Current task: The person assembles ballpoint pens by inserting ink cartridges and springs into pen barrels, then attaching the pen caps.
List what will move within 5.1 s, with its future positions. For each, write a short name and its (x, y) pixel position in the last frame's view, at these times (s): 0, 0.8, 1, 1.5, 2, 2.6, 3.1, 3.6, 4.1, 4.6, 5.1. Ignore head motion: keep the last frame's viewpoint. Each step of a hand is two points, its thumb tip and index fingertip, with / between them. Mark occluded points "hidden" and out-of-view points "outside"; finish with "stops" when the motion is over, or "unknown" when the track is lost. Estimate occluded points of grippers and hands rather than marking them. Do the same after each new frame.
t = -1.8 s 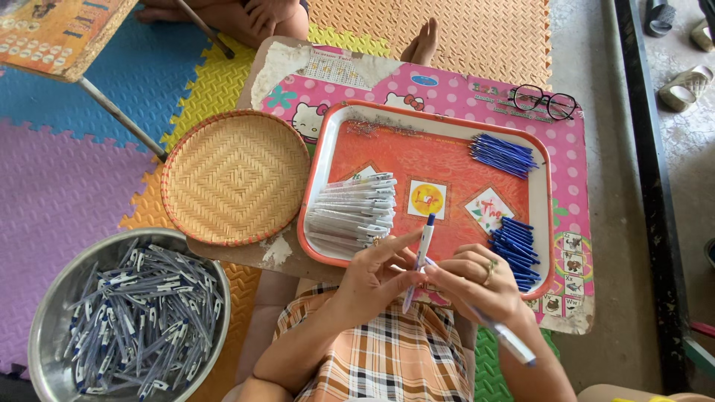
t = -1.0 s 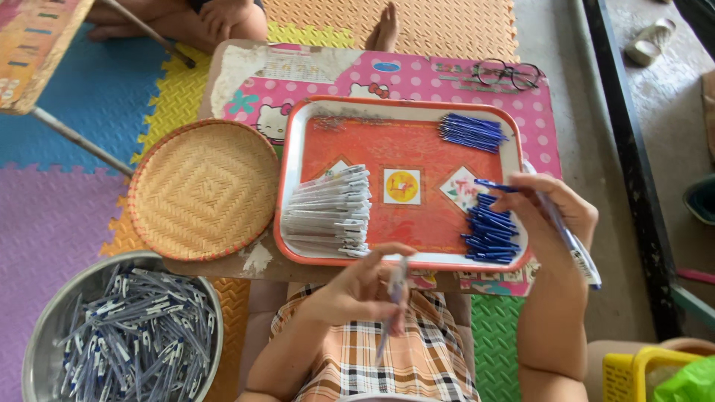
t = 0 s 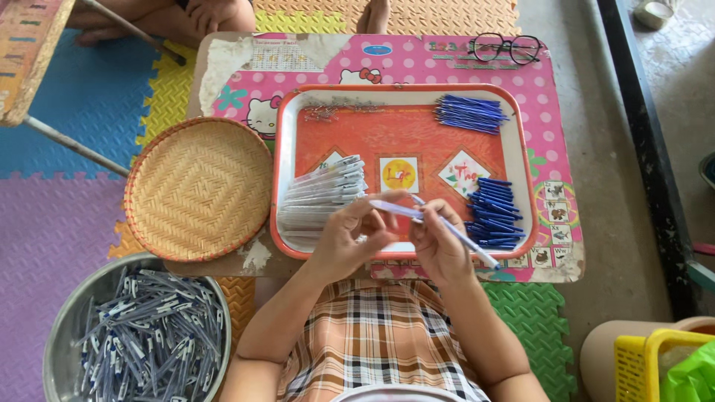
blue and white ballpoint pen with pointed tip: (458, 234) (456, 247) (458, 246) (484, 139) (456, 178) (461, 251) (481, 260) (500, 264) (498, 259) (476, 265) (454, 295)
clear pen barrel with white clip: (400, 210) (399, 220) (399, 222) (347, 104) (370, 129) (403, 236) (409, 238) stops
clear pen barrel with white clip: hidden hidden hidden hidden hidden hidden hidden (74, 296) (373, 219) (397, 248) (391, 254)
blue pen plunger: hidden hidden hidden hidden hidden hidden hidden (10, 286) (378, 175) (407, 205) (407, 205)
blue ink cartridge: hidden (417, 218) (428, 218) (466, 107) hidden hidden hidden hidden hidden hidden hidden
left hand: (399, 239)/(402, 193) (350, 178)/(359, 185) (396, 220)/(397, 219) (342, 117)/(340, 113) (385, 122)/(377, 123) (116, 307)/(87, 318) (201, 311)/(202, 337) (66, 281)/(33, 275) (374, 241)/(373, 200) (403, 264)/(401, 220) (398, 265)/(398, 220)
right hand: (430, 213)/(426, 213) (423, 221)/(423, 215) (431, 218)/(427, 214) (479, 120)/(476, 117) (408, 162)/(409, 141) (449, 239)/(432, 228) (455, 245)/(448, 230) (462, 238)/(464, 225) (457, 247)/(459, 236) (423, 264)/(429, 252) (402, 272)/(401, 276)

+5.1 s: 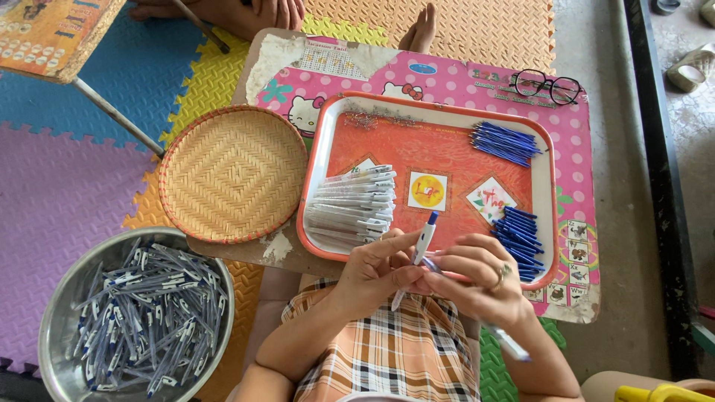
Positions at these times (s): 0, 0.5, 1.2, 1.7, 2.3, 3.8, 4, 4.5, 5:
blue and white ballpoint pen with pointed tip: (478, 312) (494, 236) (559, 278) (519, 199) (525, 227) (597, 260) (539, 244) (465, 282) (471, 278)
clear pen barrel with white clip: (414, 262) (420, 288) (376, 286) (370, 279) (377, 281) (368, 278) (378, 282) (391, 266) (377, 188)
blue pen plunger: (432, 219) (446, 231) (523, 199) (503, 181) (509, 208) hidden hidden hidden hidden
blue pen plunger: hidden hidden hidden hidden hidden (587, 225) (519, 214) hidden hidden
left hand: (421, 275)/(426, 231) (421, 293)/(446, 250) (376, 292)/(398, 241) (373, 283)/(390, 234) (385, 278)/(404, 231) (376, 274)/(389, 229) (388, 278)/(404, 235) (408, 261)/(430, 219) (377, 175)/(386, 176)
right hand: (428, 281)/(427, 284) (458, 213)/(440, 224) (533, 252)/(528, 250) (513, 186)/(503, 181) (512, 215)/(511, 212) (592, 234)/(599, 229) (528, 222)/(530, 215) (439, 257)/(439, 251) (433, 250)/(432, 240)

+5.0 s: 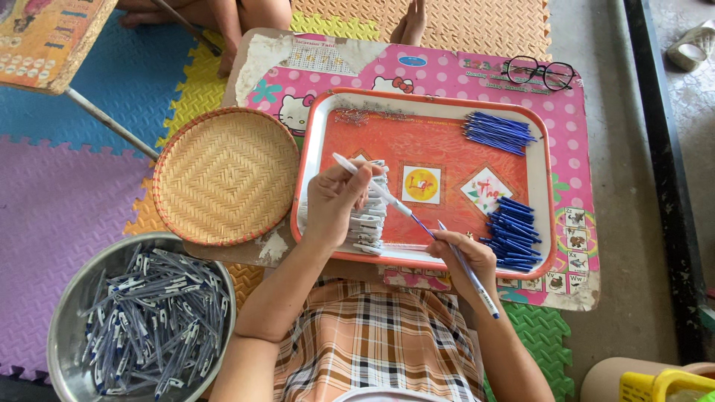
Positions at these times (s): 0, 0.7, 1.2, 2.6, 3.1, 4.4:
blue and white ballpoint pen with pointed tip: (469, 271) (487, 242) (458, 214) (456, 261) (474, 268) (481, 282)
clear pen barrel with white clip: (371, 184) (360, 163) (278, 193) (415, 251) (415, 251) hidden
blue ink cartridge: (423, 227) (450, 213) (499, 152) hidden hidden hidden
left hand: (368, 172)/(378, 172) (346, 147)/(359, 149) (252, 190)/(264, 186) (161, 269)/(144, 262) (207, 286)/(204, 284) (370, 237)/(412, 219)
right hand: (431, 244)/(429, 234) (464, 219)/(459, 211) (442, 216)/(445, 199) (453, 255)/(434, 235) (453, 255)/(448, 235) (437, 271)/(435, 261)

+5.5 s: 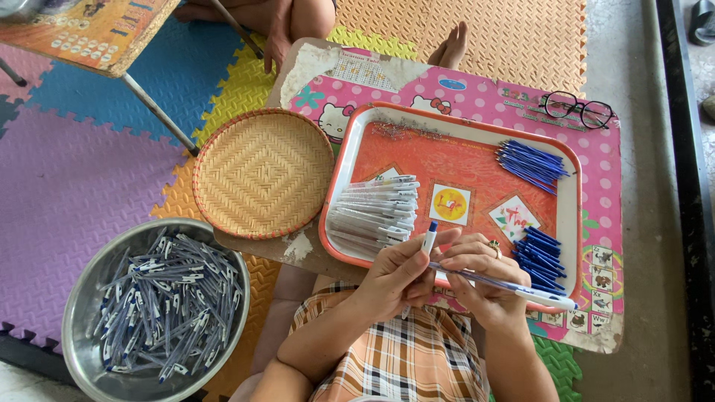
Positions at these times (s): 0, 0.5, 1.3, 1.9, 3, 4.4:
blue and white ballpoint pen with pointed tip: (505, 286) (503, 317) (611, 253) (542, 312) (500, 266) (459, 248)
clear pen barrel with white clip: (422, 259) (417, 260) (429, 291) (436, 288) (412, 158) (260, 216)
blue pen plunger: (432, 227) (428, 222) (544, 224) hidden hidden hidden
blue ink cartridge: hidden hidden hidden hidden (477, 228) (528, 175)
left hand: (424, 253)/(453, 233) (419, 255)/(440, 222) (432, 279)/(458, 273) (436, 278)/(462, 269) (413, 151)/(422, 158) (254, 210)/(267, 208)
right hand: (444, 277)/(444, 268) (445, 286)/(439, 279) (565, 228)/(567, 216) (514, 278)/(511, 272) (479, 246)/(475, 230) (449, 242)/(446, 244)

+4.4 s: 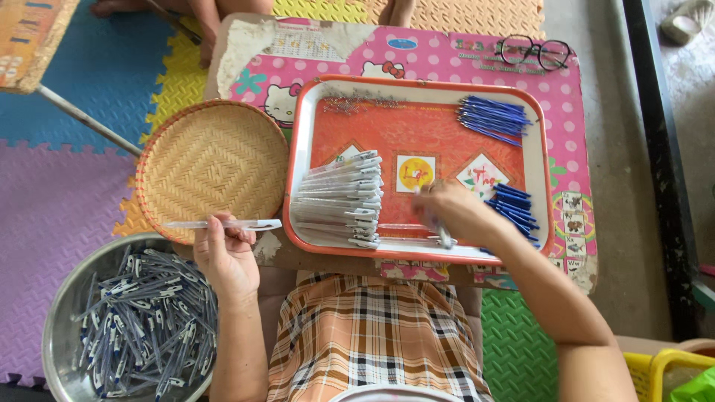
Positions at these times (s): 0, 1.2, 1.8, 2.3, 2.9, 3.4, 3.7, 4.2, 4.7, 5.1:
blue and white ballpoint pen with pointed tip: (436, 221) (442, 242) (487, 262) (498, 282) (482, 282) (492, 268) (474, 226) (586, 230) (545, 271) (483, 280)
clear pen barrel with white clip: (221, 224) (411, 230) (418, 233) hidden hidden hidden hidden hidden hidden hidden
clear pen barrel with white clip: hidden hidden (106, 279) (384, 243) (400, 249) (391, 248) (412, 258) (395, 271) (397, 275) (414, 239)
blue pen plunger: hidden hidden hidden (389, 192) (416, 216) (408, 200) (432, 221) (528, 183) hidden hidden
left hand: (213, 220)/(227, 215) (204, 295)/(184, 308) (59, 279)/(48, 267) (380, 249)/(397, 210) (395, 264)/(402, 229) (389, 256)/(398, 220) (406, 271)/(423, 239) (397, 282)/(411, 247) (404, 273)/(424, 241) (358, 222)/(424, 210)
right hand: (425, 216)/(422, 219) (430, 236)/(419, 227) (462, 239)/(448, 223) (445, 266)/(444, 255) (426, 263)/(426, 256) (457, 249)/(442, 235) (443, 209)/(427, 217) (546, 197)/(547, 187) (517, 242)/(520, 222) (445, 252)/(445, 241)

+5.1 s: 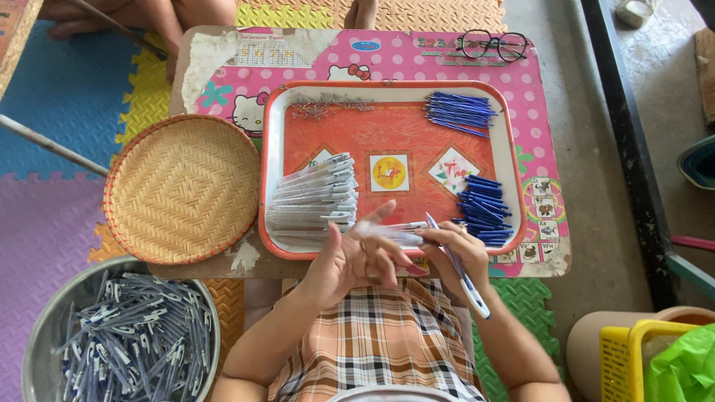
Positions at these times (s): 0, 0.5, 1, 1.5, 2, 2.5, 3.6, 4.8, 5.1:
blue and white ballpoint pen with pointed tip: (458, 268) (433, 261) (442, 258) (484, 169) (472, 119) (452, 218) (444, 244) (499, 259) (483, 250)
clear pen barrel with white clip: (385, 234) (370, 204) (355, 150) (345, 114) (328, 86) (399, 201) (396, 223) hidden hidden
blue ink cartridge: hidden (396, 237) (404, 225) (465, 143) (449, 106) hidden hidden hidden hidden
left hand: (325, 223)/(393, 205) (374, 195)/(383, 193) (371, 196)/(375, 199) (341, 126)/(341, 122) (324, 83)/(326, 75) (83, 282)/(53, 254) (148, 320)/(148, 314) (398, 261)/(399, 223) (408, 272)/(406, 233)
right hand: (419, 244)/(418, 233) (399, 247)/(392, 223) (413, 238)/(403, 224) (467, 145)/(464, 155) (454, 100)/(448, 94) (440, 205)/(431, 193) (426, 229)/(419, 209) (500, 236)/(446, 211) (441, 253)/(437, 242)

